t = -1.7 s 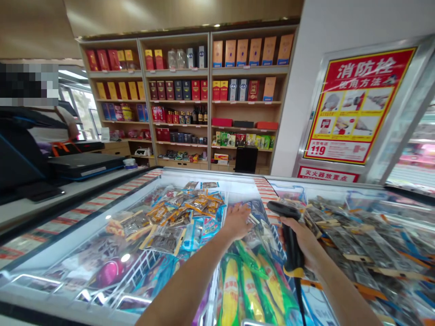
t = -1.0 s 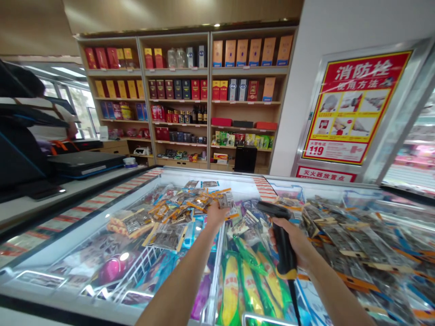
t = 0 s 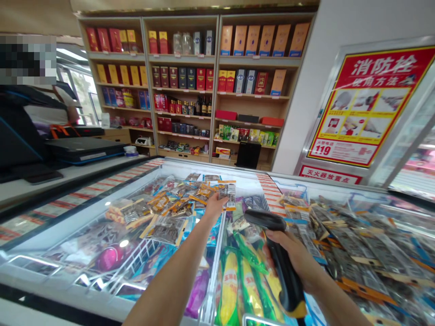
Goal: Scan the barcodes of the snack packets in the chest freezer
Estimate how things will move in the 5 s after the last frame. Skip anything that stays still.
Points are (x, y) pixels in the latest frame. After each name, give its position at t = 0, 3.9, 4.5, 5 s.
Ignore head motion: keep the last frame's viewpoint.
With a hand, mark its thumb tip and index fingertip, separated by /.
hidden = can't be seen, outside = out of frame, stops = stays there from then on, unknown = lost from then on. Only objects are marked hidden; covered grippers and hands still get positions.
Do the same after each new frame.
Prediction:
black and yellow barcode scanner: (279, 255) (261, 249) (301, 232) (396, 243)
orange-edged snack packet: (227, 195) (212, 193) (218, 193) (257, 200)
left hand: (229, 197)/(229, 195) (208, 189)/(211, 191) (216, 190)/(219, 193) unknown
right hand: (265, 229)/(265, 241) (250, 227)/(248, 238) (289, 211)/(290, 223) (374, 217)/(377, 226)

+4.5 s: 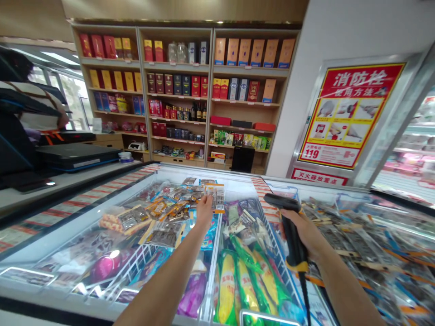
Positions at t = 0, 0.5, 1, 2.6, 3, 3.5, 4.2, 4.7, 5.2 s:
black and yellow barcode scanner: (291, 230) (371, 236) (382, 241) (269, 235) (273, 234) (276, 234) (266, 246) (268, 246) (317, 229)
orange-edged snack packet: (215, 197) (252, 203) (291, 209) hidden hidden hidden hidden hidden hidden
orange-edged snack packet: hidden hidden hidden (223, 218) (225, 216) (226, 214) (206, 197) (207, 195) (225, 199)
right hand: (280, 211)/(281, 222) (352, 214)/(355, 222) (363, 220)/(367, 230) (260, 216)/(260, 230) (265, 214)/(262, 221) (267, 214)/(265, 222) (255, 223)/(255, 237) (257, 224)/(257, 238) (305, 210)/(306, 221)

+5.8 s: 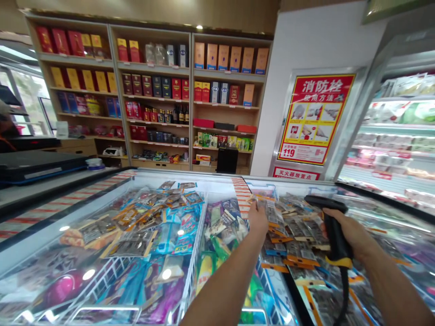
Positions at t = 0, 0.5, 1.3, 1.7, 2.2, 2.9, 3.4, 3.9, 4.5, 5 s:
black and yellow barcode scanner: (334, 230) (330, 229) (252, 221) (248, 227) (237, 233) (232, 240) (230, 244) (229, 245) (231, 244) (224, 244)
blue-edged snack packet: hidden hidden (194, 209) (193, 204) (190, 200) (183, 196) (184, 196) (183, 196) (183, 196) (184, 200)
left hand: (262, 205)/(261, 200) (260, 204)/(253, 197) (207, 217)/(201, 210) (193, 210)/(196, 203) (183, 203)/(184, 199) (182, 203)/(180, 197) (183, 204)/(181, 196) (181, 204)/(180, 196) (179, 204)/(179, 196) (180, 201)/(180, 199)
right hand: (320, 211)/(322, 218) (312, 209)/(314, 220) (244, 205)/(245, 214) (239, 212)/(240, 223) (231, 217)/(229, 228) (224, 221)/(223, 233) (220, 225)/(220, 235) (220, 226)/(221, 237) (220, 226)/(222, 237) (217, 228)/(214, 236)

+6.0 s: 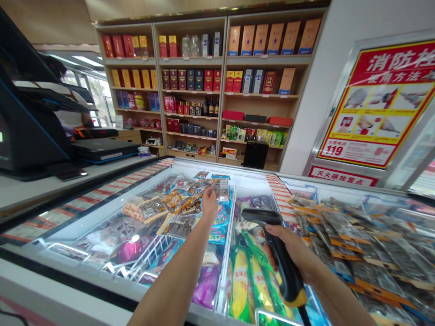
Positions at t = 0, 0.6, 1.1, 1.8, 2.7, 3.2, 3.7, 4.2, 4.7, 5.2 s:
black and yellow barcode scanner: (277, 249) (276, 250) (285, 251) (278, 254) (280, 253) (279, 254) (281, 257) (289, 241) (426, 249) outside
blue-edged snack packet: (220, 188) (218, 188) (219, 188) (219, 188) (218, 187) (219, 187) (219, 188) (220, 187) (297, 199) (320, 205)
left hand: (215, 191)/(214, 188) (213, 192)/(214, 189) (219, 192)/(217, 190) (219, 192)/(217, 189) (219, 192)/(216, 189) (219, 192)/(216, 189) (219, 192)/(217, 189) (220, 192)/(218, 189) (294, 203)/(289, 193) (312, 208)/(302, 196)
right hand: (265, 225)/(263, 236) (264, 228)/(264, 240) (269, 230)/(276, 247) (263, 234)/(267, 245) (266, 232)/(269, 244) (266, 232)/(269, 244) (266, 233)/(270, 248) (279, 219)/(281, 235) (401, 219)/(404, 232) (412, 231)/(419, 245)

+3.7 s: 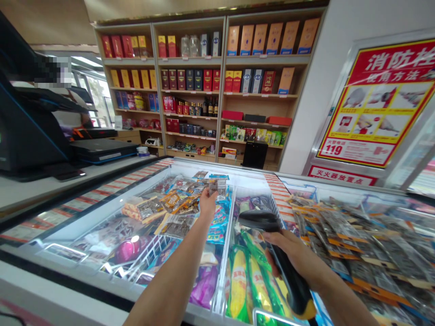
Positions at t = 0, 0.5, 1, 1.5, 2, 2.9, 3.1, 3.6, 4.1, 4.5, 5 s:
black and yellow barcode scanner: (279, 256) (287, 240) (423, 248) outside (286, 225) (286, 235) (285, 236) (280, 234) (269, 247) (269, 249) (278, 240)
blue-edged snack packet: (217, 187) (218, 187) (296, 198) (318, 205) hidden hidden hidden hidden hidden hidden hidden
clear packet of brown snacks: hidden hidden hidden hidden (193, 200) (222, 219) (232, 214) (225, 197) (219, 187) stops
left hand: (218, 192)/(215, 189) (218, 192)/(217, 189) (292, 202)/(287, 192) (310, 207)/(301, 195) (202, 211)/(204, 200) (221, 218)/(225, 215) (234, 222)/(233, 210) (231, 205)/(217, 190) (220, 194)/(221, 190) stops
right hand: (263, 233)/(267, 248) (276, 219)/(278, 235) (399, 218)/(402, 231) (410, 230)/(417, 244) (273, 207)/(277, 217) (272, 217)/(273, 223) (272, 218)/(276, 227) (270, 216)/(270, 228) (257, 225)/(258, 241) (257, 228)/(258, 243) (267, 220)/(268, 234)

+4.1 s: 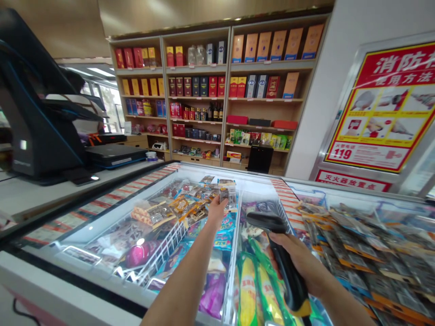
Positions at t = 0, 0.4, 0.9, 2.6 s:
black and yellow barcode scanner: (282, 256) (282, 258) (291, 249) outside
clear packet of brown snacks: (227, 192) (228, 194) (229, 193) (315, 207)
left hand: (229, 199)/(229, 195) (229, 200)/(230, 196) (229, 200)/(230, 196) (306, 209)/(293, 202)
right hand: (269, 233)/(270, 249) (268, 236)/(270, 251) (279, 227)/(280, 242) (419, 237)/(417, 250)

